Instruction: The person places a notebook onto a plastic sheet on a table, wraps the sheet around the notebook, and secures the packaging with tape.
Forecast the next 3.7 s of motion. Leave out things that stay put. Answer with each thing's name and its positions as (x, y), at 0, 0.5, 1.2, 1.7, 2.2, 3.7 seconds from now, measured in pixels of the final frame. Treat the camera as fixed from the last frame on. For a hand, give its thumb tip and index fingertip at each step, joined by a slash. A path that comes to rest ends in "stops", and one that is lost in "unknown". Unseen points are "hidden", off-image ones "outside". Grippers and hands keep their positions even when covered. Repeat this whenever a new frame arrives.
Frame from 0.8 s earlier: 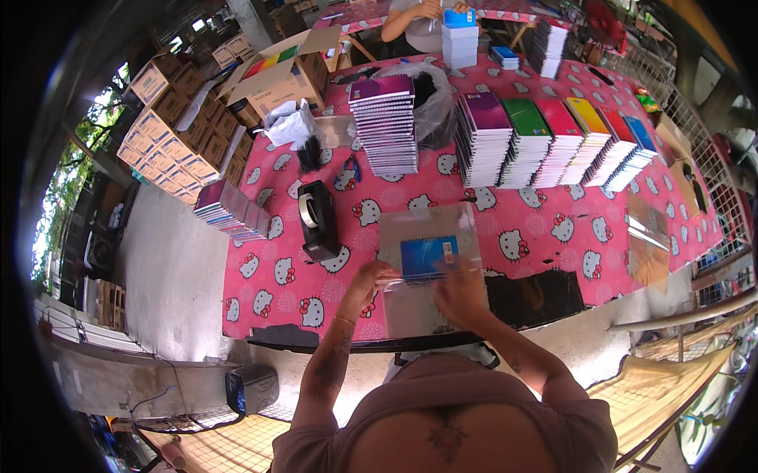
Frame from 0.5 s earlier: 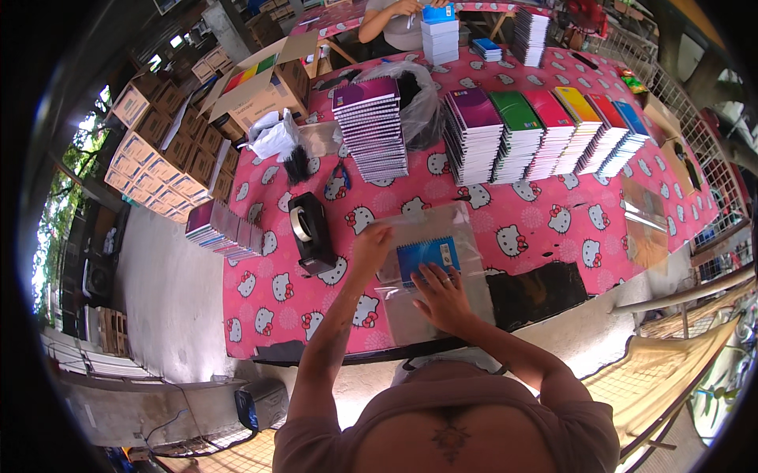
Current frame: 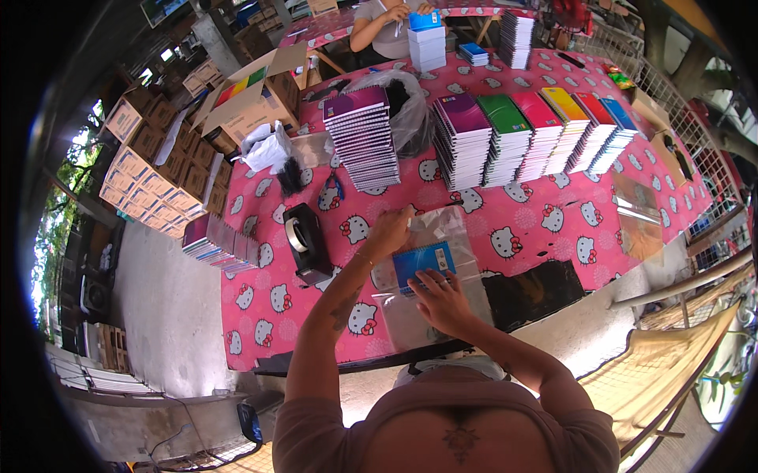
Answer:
clear plastic wrapping sheet: (426, 246) (424, 260) (425, 257) (422, 260) (425, 261) (418, 276)
left hand: (408, 228)/(410, 218) (420, 271)/(421, 266) (397, 283)/(395, 271) (307, 274)/(309, 271) (411, 265)/(408, 271) (305, 275)/(306, 275)
right hand: (422, 305)/(414, 283) (418, 302)/(411, 279) (437, 286)/(432, 264) (440, 285)/(434, 266) (437, 289)/(432, 270) (431, 281)/(421, 264)

